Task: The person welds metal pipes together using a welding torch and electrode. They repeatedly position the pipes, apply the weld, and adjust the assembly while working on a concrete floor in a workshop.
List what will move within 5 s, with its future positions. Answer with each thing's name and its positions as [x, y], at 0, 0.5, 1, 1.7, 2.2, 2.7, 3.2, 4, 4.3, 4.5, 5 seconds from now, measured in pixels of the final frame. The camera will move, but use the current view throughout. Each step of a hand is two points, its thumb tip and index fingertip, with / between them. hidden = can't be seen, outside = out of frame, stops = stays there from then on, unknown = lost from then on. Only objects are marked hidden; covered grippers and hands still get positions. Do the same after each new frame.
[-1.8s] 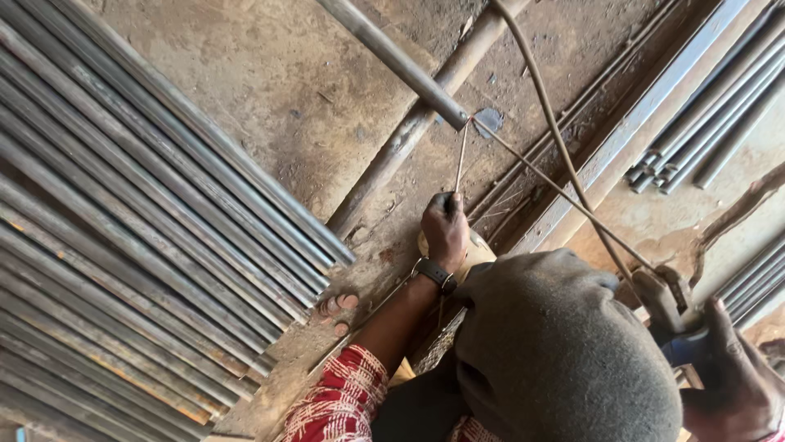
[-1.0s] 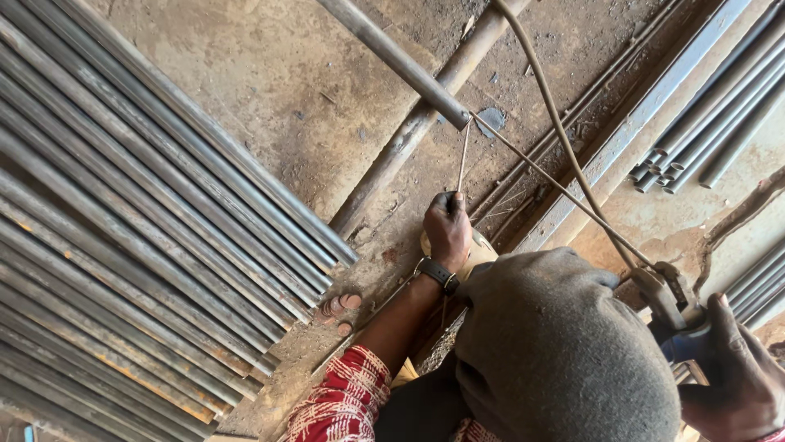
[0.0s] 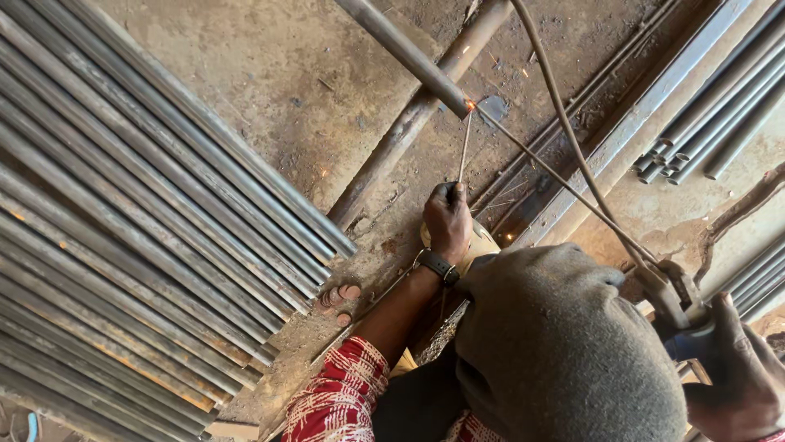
blue electrode holder with electrode: [689, 334] [686, 330] [690, 340] [704, 337] [694, 321] [671, 327] [669, 323] [662, 320] [663, 322] [673, 330] [683, 233]
loose welding rod: [462, 166] [461, 167] [460, 169] [462, 181] [390, 84] [387, 79] [391, 80] [380, 68] [385, 78] [385, 72] [386, 70]
long steel pipe: [406, 54] [406, 54] [406, 54] [406, 54] [384, 30] [394, 37] [399, 39] [393, 41] [399, 45] [399, 41] [381, 20]
left hand: [459, 183]/[462, 191] [456, 185]/[459, 191] [456, 187]/[458, 192] [477, 174]/[470, 190] [392, 51]/[395, 50] [401, 24]/[392, 32] [404, 22]/[395, 30] [405, 30]/[391, 41] [407, 30]/[392, 43] [406, 25]/[396, 35] [409, 27]/[395, 33]
right hand: [647, 358]/[724, 299] [648, 360]/[727, 297] [638, 356]/[703, 306] [650, 339]/[723, 297] [648, 339]/[720, 292] [647, 347]/[714, 295] [641, 347]/[705, 293] [636, 354]/[696, 294] [640, 344]/[699, 295] [640, 334]/[715, 292] [631, 262]/[726, 218]

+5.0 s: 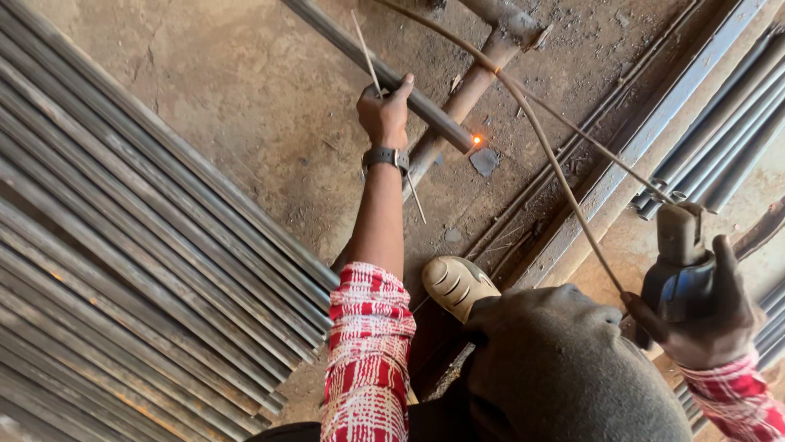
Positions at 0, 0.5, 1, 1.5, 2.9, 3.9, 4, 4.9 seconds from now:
blue electrode holder with electrode: [682, 273] [686, 254] [543, 165] [475, 163] [607, 276] [555, 183] stops
loose welding rod: [388, 114] [404, 100] [410, 134] [418, 179] [364, 199] [264, 196] [257, 197] [242, 202]
long steel pipe: [383, 74] [389, 62] outside stops
left hand: [409, 77]/[396, 81] [433, 70]/[432, 98] [553, 202]/[550, 187] [485, 202]/[485, 191] [409, 185]/[420, 189] [273, 186]/[283, 174] [263, 187]/[273, 174] [251, 189]/[260, 180]
right hand: [636, 295]/[722, 252] [634, 271]/[703, 225] [562, 152]/[564, 124] [504, 87]/[511, 77] [599, 280]/[603, 269] outside/[776, 77] outside/[715, 91] [686, 146]/[613, 118]

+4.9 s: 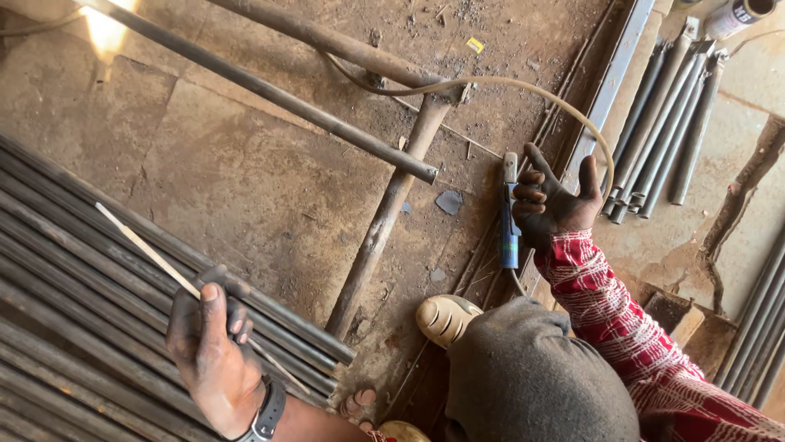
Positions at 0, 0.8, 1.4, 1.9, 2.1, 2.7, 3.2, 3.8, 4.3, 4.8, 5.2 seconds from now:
loose welding rod: [202, 298] [198, 297] [209, 289] [198, 310] [194, 313] [200, 303] [174, 368] outside [190, 392] [322, 277] [337, 246]
long steel pipe: [175, 248] [175, 248] [175, 248] [175, 248] [175, 248] [175, 248] [175, 248] [175, 248] [175, 248] [267, 213] [242, 170]
left hand: [208, 286]/[218, 274] [202, 285]/[213, 274] [219, 277]/[223, 267] [206, 298]/[213, 285] [199, 300]/[208, 288] [205, 287]/[212, 275] [172, 351]/[184, 335] [147, 428]/[167, 429] [196, 372]/[202, 366] [357, 257]/[321, 249] [360, 212]/[338, 231]
right hand: [597, 156]/[531, 146] [592, 154]/[528, 144] [590, 149]/[528, 148] [738, 258]/[618, 255] [675, 242]/[585, 251] [550, 221]/[524, 245] [412, 302]/[418, 293] [393, 362]/[395, 352] [392, 346]/[391, 339] [459, 248]/[450, 245] [471, 215]/[463, 209]

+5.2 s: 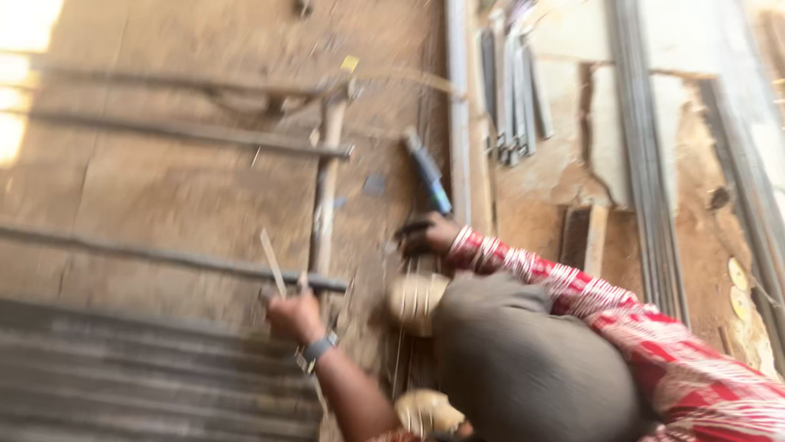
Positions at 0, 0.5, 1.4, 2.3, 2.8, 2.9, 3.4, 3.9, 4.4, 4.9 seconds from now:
loose welding rod: [290, 313] [307, 277] [294, 253] [280, 259] [329, 270] [329, 268] [333, 282] [343, 344] [364, 354] [373, 343]
long steel pipe: [172, 258] [234, 224] [196, 221] [189, 221] [177, 225] [169, 220] [147, 195] [276, 244] stops
small round metal cap: hidden [544, 253] [350, 241] [345, 258] [343, 266] [341, 262] [346, 267] [359, 268] [371, 268] [373, 272]
left hand: [307, 273]/[289, 297] [329, 247]/[297, 262] [314, 242]/[281, 255] [301, 256]/[301, 263] [349, 268]/[333, 273] [349, 271]/[334, 273] [351, 270]/[340, 272] [346, 344]/[338, 335] [366, 353]/[362, 345] [374, 338]/[378, 338]
right hand: [414, 256]/[405, 252] [552, 211]/[484, 239] [365, 232]/[342, 227] [393, 252]/[385, 244] [358, 276]/[344, 255] [359, 274]/[344, 255] [360, 280]/[346, 262] [384, 292]/[384, 276] [361, 278]/[365, 261] [360, 278]/[366, 262]

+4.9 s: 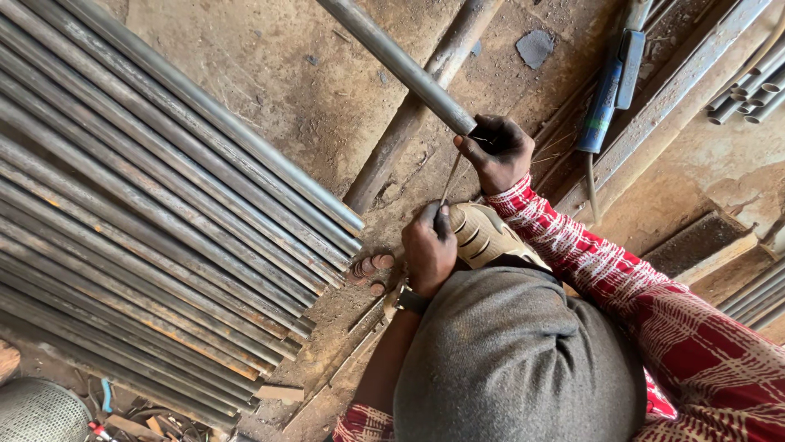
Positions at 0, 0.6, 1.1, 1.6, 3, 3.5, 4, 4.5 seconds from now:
blue electrode holder with electrode: [614, 76] [620, 69] [781, 201] [720, 292] [647, 237] [717, 250] [731, 368] [715, 380]
loose welding rod: [439, 211] [449, 202] [452, 193] [451, 203] [449, 207] stops
left hand: [443, 208]/[446, 208] [452, 200]/[454, 204] stops
right hand: [459, 138]/[474, 120] [616, 68]/[625, 101] [719, 250]/[710, 221] [681, 328]/[727, 265] [676, 207]/[622, 219] [702, 266]/[728, 221] [677, 419]/[761, 354] [661, 404]/[765, 344]

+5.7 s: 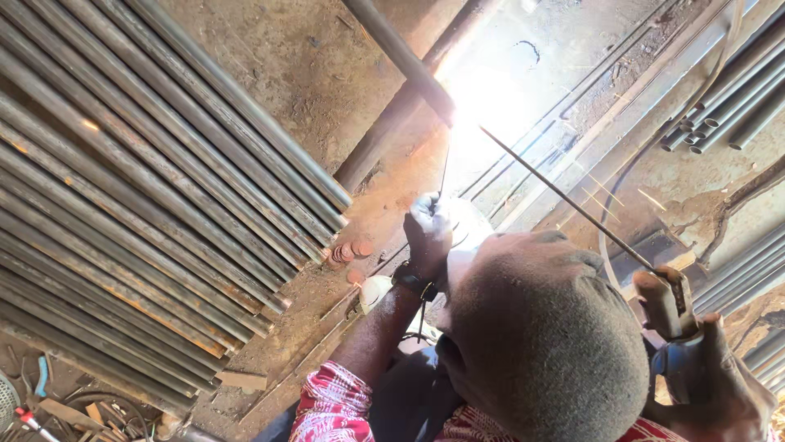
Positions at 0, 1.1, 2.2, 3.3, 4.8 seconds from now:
blue electrode holder with electrode: [677, 344] [707, 323] [664, 342] [663, 337] [659, 201]
loose welding rod: [440, 196] [389, 62] [393, 85] [395, 86] [398, 89]
long steel pipe: [402, 59] [410, 65] [426, 41] stops
small round metal cap: hidden [462, 123] [472, 110] hidden [476, 113]
left hand: [443, 199]/[445, 200] [415, 56]/[395, 52] [413, 42]/[409, 25] [412, 46]/[406, 37] [416, 47]/[411, 39]
right hand: [620, 378]/[688, 320] [648, 361]/[740, 319] [619, 360]/[706, 308] [615, 357]/[674, 310] [641, 195]/[676, 177]

